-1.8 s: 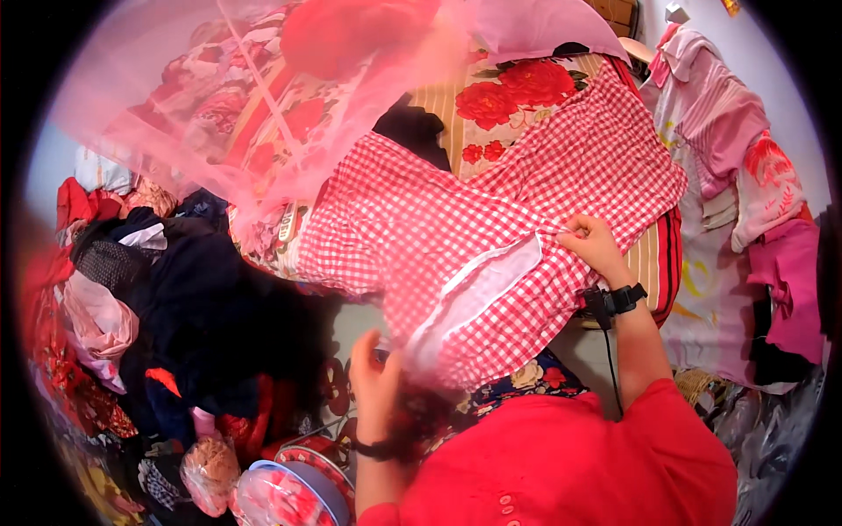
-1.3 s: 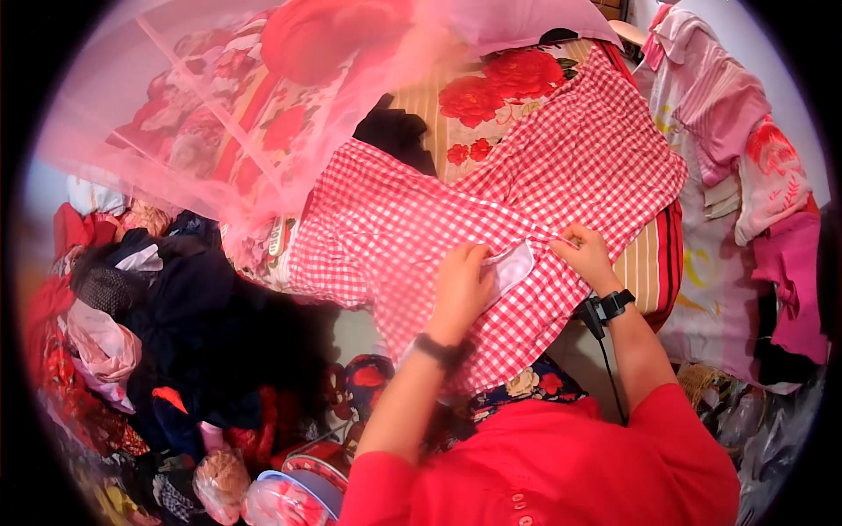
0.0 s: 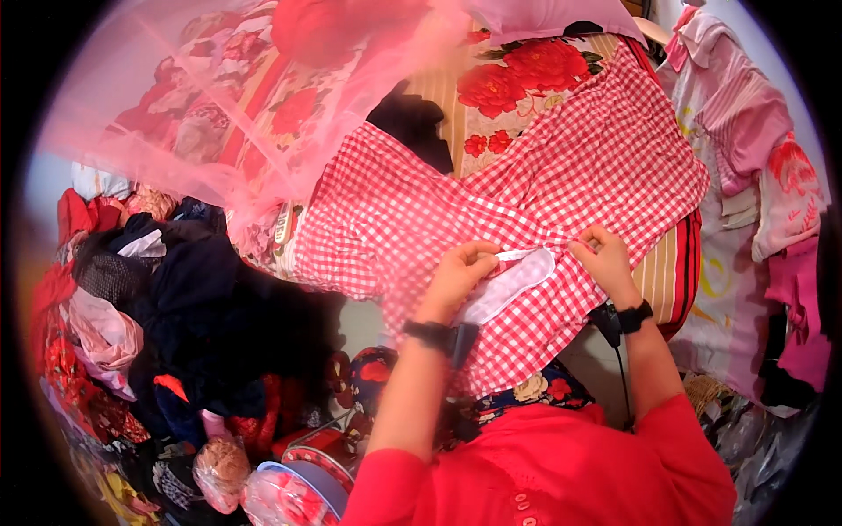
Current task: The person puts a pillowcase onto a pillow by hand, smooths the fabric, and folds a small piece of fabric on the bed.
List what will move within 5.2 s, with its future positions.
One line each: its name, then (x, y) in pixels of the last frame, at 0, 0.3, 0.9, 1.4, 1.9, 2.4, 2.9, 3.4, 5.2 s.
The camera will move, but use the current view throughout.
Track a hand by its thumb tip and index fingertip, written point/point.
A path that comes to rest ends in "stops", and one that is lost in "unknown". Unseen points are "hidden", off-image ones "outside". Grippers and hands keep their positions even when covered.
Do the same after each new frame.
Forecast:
red and white gingham pillowcase: (421, 250) (420, 249) (422, 247) (423, 247) (424, 251) (433, 247) (443, 237) (425, 234) (426, 234)
left hand: (498, 258)/(500, 248) (493, 251)/(498, 248) (506, 260)/(503, 248) (498, 251)/(501, 263) (484, 240)/(490, 250) (475, 239)/(480, 245) (478, 236)/(482, 245) (505, 244)/(497, 239) (483, 244)/(481, 241)
right hand: (577, 242)/(586, 237) (535, 256)/(534, 247) (523, 249)/(523, 245) (524, 242)/(524, 246) (564, 265)/(572, 243) (609, 263)/(611, 258) (641, 258)/(643, 249) (607, 124)/(607, 128) unknown

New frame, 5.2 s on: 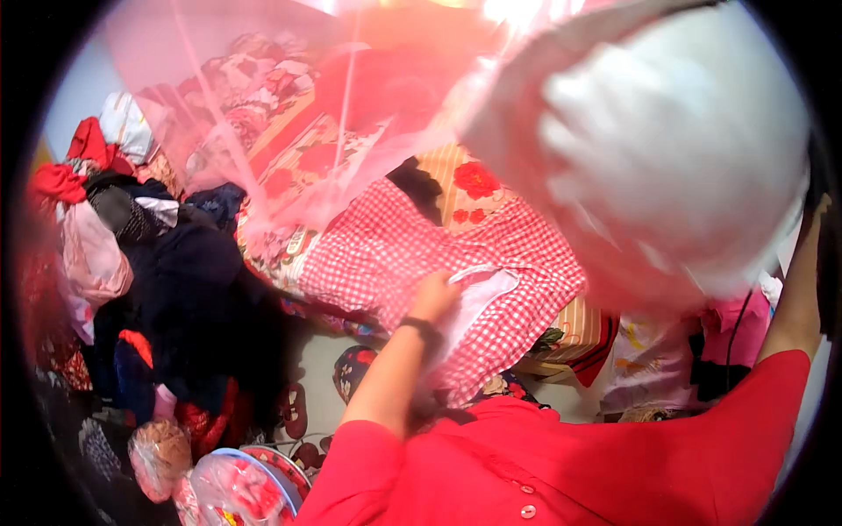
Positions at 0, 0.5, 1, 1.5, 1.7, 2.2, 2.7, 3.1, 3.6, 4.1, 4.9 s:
red and white gingham pillowcase: (414, 270) (328, 242) (380, 185) (352, 222) (344, 236) (331, 250) (324, 256) (326, 264) (336, 260) (340, 269) (333, 246)
pale pink-white pillow: hidden (425, 281) (443, 272) (455, 302) (444, 312) (421, 303) (390, 323) (414, 306) (466, 304) (481, 304) (478, 323)
left hand: (455, 281)/(453, 281) (393, 250)/(400, 252) (401, 208)/(405, 211) (331, 288)/(334, 280) (333, 323)/(339, 310) (343, 320)/(345, 305) (347, 272)/(358, 274) (365, 292)/(369, 282) (388, 301)/(392, 309) (397, 341)/(392, 350) (356, 297)/(347, 290)

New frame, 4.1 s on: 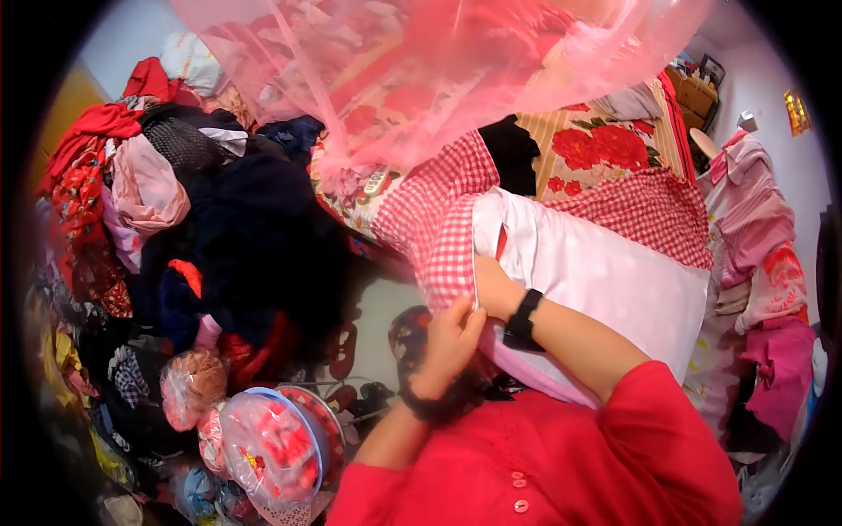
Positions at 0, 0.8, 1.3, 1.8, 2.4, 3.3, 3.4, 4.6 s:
red and white gingham pillowcase: (434, 217) (431, 191) (470, 231) (505, 221) (451, 219) (463, 263) (458, 270) (413, 326)
pale pink-white pillow: (585, 292) (576, 310) (605, 331) (609, 319) (586, 310) (590, 294) (588, 290) (556, 326)
left hand: (481, 306)/(472, 314) (447, 250)/(439, 241) (554, 257)/(549, 255) (499, 301)/(506, 290) (420, 324)/(422, 319) (554, 323)/(540, 331) (555, 340)/(543, 345) (473, 240)/(464, 226)
right hand: (462, 271)/(451, 268) (498, 246)/(525, 223) (526, 269)/(533, 262) (552, 233)/(546, 224) (489, 363)/(496, 309) (510, 284)/(495, 270) (497, 296)/(483, 284) (525, 314)/(531, 284)

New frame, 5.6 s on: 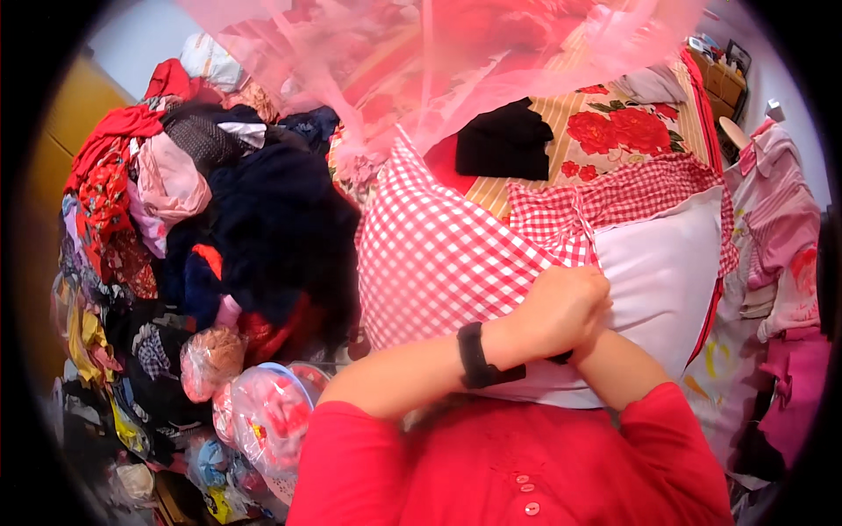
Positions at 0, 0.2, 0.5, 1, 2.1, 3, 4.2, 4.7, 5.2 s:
red and white gingham pillowcase: (441, 263) (456, 250) (516, 181) (499, 172) (464, 209) (474, 196) (537, 205) (515, 198) (435, 128)
pale pink-white pillow: (566, 296) (566, 287) (586, 253) (566, 248) (575, 245) (581, 269) (594, 286) (582, 266) (550, 283)
left hand: (601, 305)/(592, 303) (579, 286)/(574, 280) (417, 297)/(398, 267) (470, 259)/(456, 243) (521, 312)/(524, 309) (497, 263)/(488, 234) (502, 294)/(494, 270) (495, 279)/(502, 275) (525, 186)/(513, 211)
right hand: (490, 317)/(482, 289) (502, 297)/(494, 270) (562, 192)/(563, 163) (499, 298)/(507, 249) (511, 273)/(503, 254) (596, 223)/(607, 213) (625, 227)/(625, 219) (529, 303)/(542, 255) (526, 214)/(521, 206)

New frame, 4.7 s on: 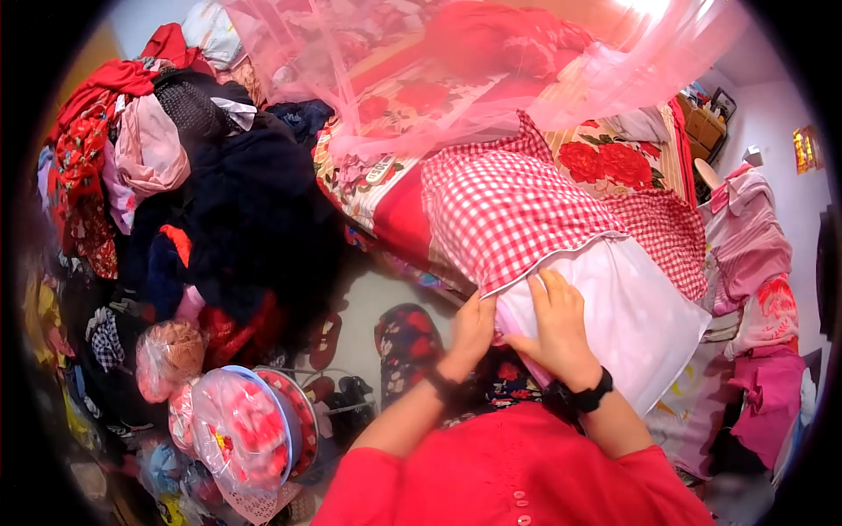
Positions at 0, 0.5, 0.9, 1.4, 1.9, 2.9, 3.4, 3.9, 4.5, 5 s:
red and white gingham pillowcase: (513, 213) (477, 129) (384, 239) (385, 312) (355, 304) (385, 292) (364, 280) (329, 278) (420, 257) (494, 158)
pale pink-white pillow: (579, 283) (566, 293) (516, 303) (497, 318) (493, 314) (502, 338) (495, 317) (496, 310) (542, 277) (541, 262)
left hand: (487, 290)/(491, 288) (569, 198)/(549, 221) (464, 311)/(450, 327) (477, 385)/(462, 391) (412, 314)/(407, 305) (474, 336)/(483, 331) (465, 289)/(445, 240) (461, 252)/(458, 253) (521, 298)/(525, 282) (440, 291)/(437, 259)
right hand: (524, 316)/(543, 269) (549, 226)/(543, 218) (430, 283)/(420, 266) (410, 344)/(396, 332) (398, 353)/(386, 341) (499, 274)/(500, 253) (488, 269)/(502, 247) (468, 324)/(469, 297) (506, 235)/(503, 227) (646, 147)/(636, 130)

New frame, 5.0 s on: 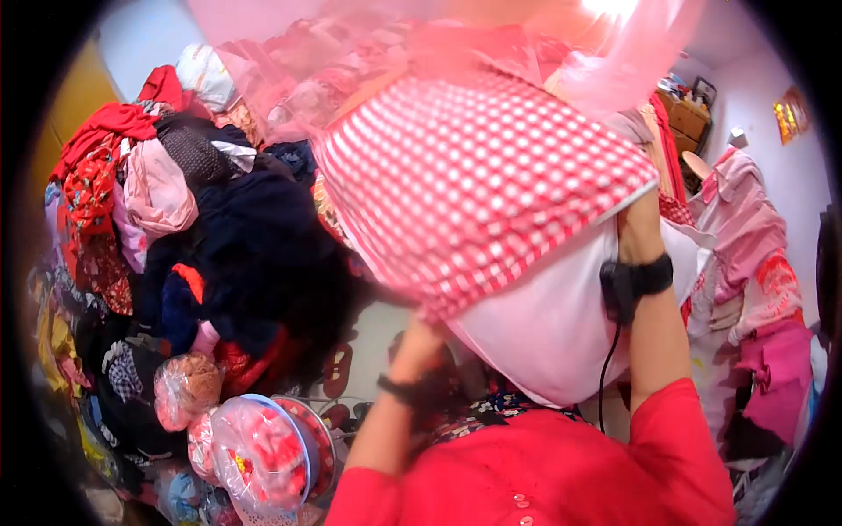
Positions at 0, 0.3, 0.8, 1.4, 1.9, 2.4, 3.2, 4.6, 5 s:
red and white gingham pillowcase: (480, 184) (499, 120) (533, 253) (524, 222) (508, 231) (502, 254) (461, 256) (596, 219) (615, 241)
pale pink-white pillow: (533, 276) (503, 267) (540, 348) (517, 314) (503, 324) (499, 347) (483, 338) (562, 307) (572, 303)
left hand: (444, 313)/(438, 283) (417, 198)/(414, 172) (463, 392)/(474, 368) (420, 291)/(416, 254) (432, 292)/(430, 277) (426, 323)/(426, 326) (386, 295)/(390, 299) (461, 252)/(470, 235) (465, 355)/(476, 349)
right hand: (620, 154)/(610, 139) (614, 218)/(611, 191) (639, 306)/(632, 296) (609, 272)/(613, 254) (574, 290)/(568, 290) (566, 341)/(578, 337) (549, 257)/(551, 260) (657, 329)/(648, 321) (593, 399)/(611, 370)

